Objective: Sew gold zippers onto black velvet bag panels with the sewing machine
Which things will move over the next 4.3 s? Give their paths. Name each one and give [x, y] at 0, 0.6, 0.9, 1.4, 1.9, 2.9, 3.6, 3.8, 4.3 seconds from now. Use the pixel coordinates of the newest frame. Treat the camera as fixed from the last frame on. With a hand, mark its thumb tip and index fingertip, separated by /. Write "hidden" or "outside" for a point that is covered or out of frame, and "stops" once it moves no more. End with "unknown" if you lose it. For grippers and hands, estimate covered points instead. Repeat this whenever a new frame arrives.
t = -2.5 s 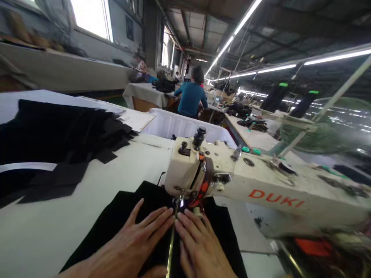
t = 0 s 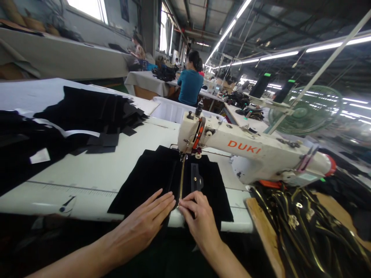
black velvet panels joined by a gold zipper: [173, 181] [174, 181] [174, 179] [175, 172] [175, 161] [173, 153] stops
left hand: [157, 215]/[180, 203] [157, 219]/[180, 206] [160, 219]/[181, 207] [161, 204]/[181, 194] [165, 189]/[183, 177] [172, 172]/[184, 164] [172, 169]/[184, 165] [173, 169]/[184, 166] [173, 165]/[181, 163]
right hand: [183, 206]/[178, 205] [186, 210]/[180, 196] [180, 204]/[174, 204] [183, 186]/[178, 192] [181, 177]/[178, 180] [186, 166]/[185, 158] [188, 168]/[187, 160] [185, 166]/[181, 164] [183, 166]/[182, 166]

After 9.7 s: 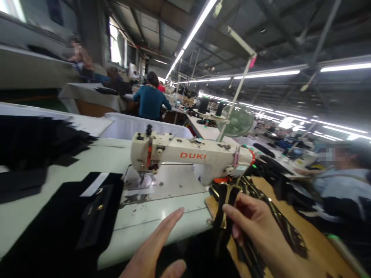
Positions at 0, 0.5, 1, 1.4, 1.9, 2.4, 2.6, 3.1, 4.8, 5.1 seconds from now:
black velvet panel with white label: [78, 220] [78, 220] [78, 220] [78, 220] [95, 215] [105, 220] [106, 219] [103, 219] [102, 220] [104, 217]
gold zipper on black tape: [225, 215] [144, 229] [137, 221] [142, 216] [138, 208] [141, 211] [139, 209] stops
left hand: [175, 265]/[176, 216] [129, 218]/[147, 227] [128, 220]/[154, 224] [117, 212]/[122, 211] [126, 178]/[125, 179] [128, 213]/[135, 193] [127, 208]/[128, 184] [121, 187]/[121, 175] [120, 194]/[126, 185] [129, 209]/[136, 188]
right hand: [221, 205]/[227, 214] [141, 199]/[141, 209] [139, 195]/[147, 206] [140, 196]/[139, 193] [138, 209]/[136, 193] [141, 209]/[137, 195] [141, 208]/[134, 196] [140, 208]/[134, 197] stops

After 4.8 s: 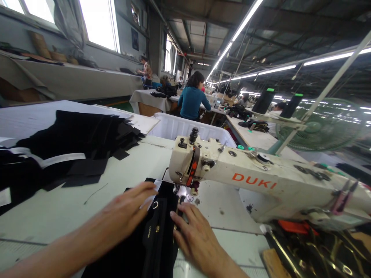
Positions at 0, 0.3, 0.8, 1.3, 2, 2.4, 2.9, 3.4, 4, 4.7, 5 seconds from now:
black velvet panel with white label: [138, 236] [141, 227] [142, 221] [142, 222] [140, 219] [143, 218] [142, 219] [143, 219] [146, 216] stops
gold zipper on black tape: [174, 238] [173, 237] [174, 231] [175, 230] [175, 228] [175, 227] [175, 227] [175, 226] [176, 222] stops
left hand: [157, 210]/[164, 197] [164, 227]/[174, 202] [164, 223]/[177, 201] [162, 226]/[178, 204] [164, 227]/[172, 205] [164, 226]/[177, 198] [162, 226]/[177, 198] [159, 227]/[178, 199] [160, 224]/[178, 198] stops
right hand: [175, 232]/[170, 214] [172, 234]/[171, 214] [173, 234]/[174, 212] [180, 210]/[175, 200] [177, 211]/[174, 200] [178, 211]/[175, 199] [178, 211]/[175, 200] [180, 210]/[174, 197] [182, 207]/[176, 194] stops

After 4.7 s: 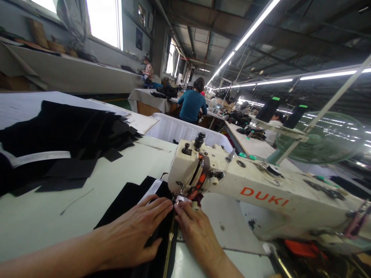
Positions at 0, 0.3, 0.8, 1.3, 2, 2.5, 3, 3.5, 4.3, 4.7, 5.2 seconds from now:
black velvet panel with white label: [136, 231] [134, 232] [131, 236] [133, 235] [118, 242] [117, 248] [117, 251] [120, 253] [130, 227] [136, 218] [133, 222]
gold zipper on black tape: [171, 237] [171, 237] [170, 239] [171, 238] [166, 261] [181, 267] [167, 270] [168, 271] [172, 234] [174, 229] [173, 230]
left hand: [153, 238]/[177, 211] [152, 239]/[177, 209] [153, 242]/[176, 209] [155, 238]/[176, 209] outside/[152, 268] outside/[156, 247] outside outside outside/[170, 268] outside/[174, 246] outside/[177, 253]
right hand: [179, 217]/[174, 206] [180, 217]/[172, 206] [179, 220]/[172, 208] [181, 218]/[173, 207] outside outside outside outside [182, 241]/[168, 224] [186, 228]/[182, 214] [187, 213]/[182, 207]

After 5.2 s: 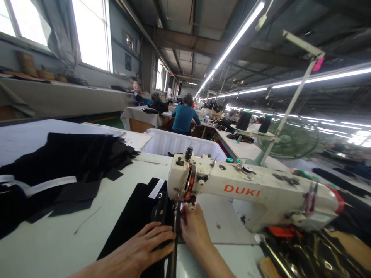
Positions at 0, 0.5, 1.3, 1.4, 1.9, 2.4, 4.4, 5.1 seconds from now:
black velvet panel with white label: [140, 227] [139, 228] [142, 230] [141, 227] [141, 223] [148, 205] hidden hidden
gold zipper on black tape: [175, 232] [175, 232] [175, 233] [174, 232] [172, 233] [173, 215] hidden hidden
left hand: outside/[179, 247] outside/[179, 250] outside/[180, 253] outside/[181, 252] outside/[178, 245] [160, 253]/[177, 221] unknown
right hand: [186, 216]/[181, 212] [186, 209]/[184, 209] [180, 195]/[183, 192] [179, 191]/[182, 186] [185, 228]/[175, 220] [188, 228]/[175, 216] unknown

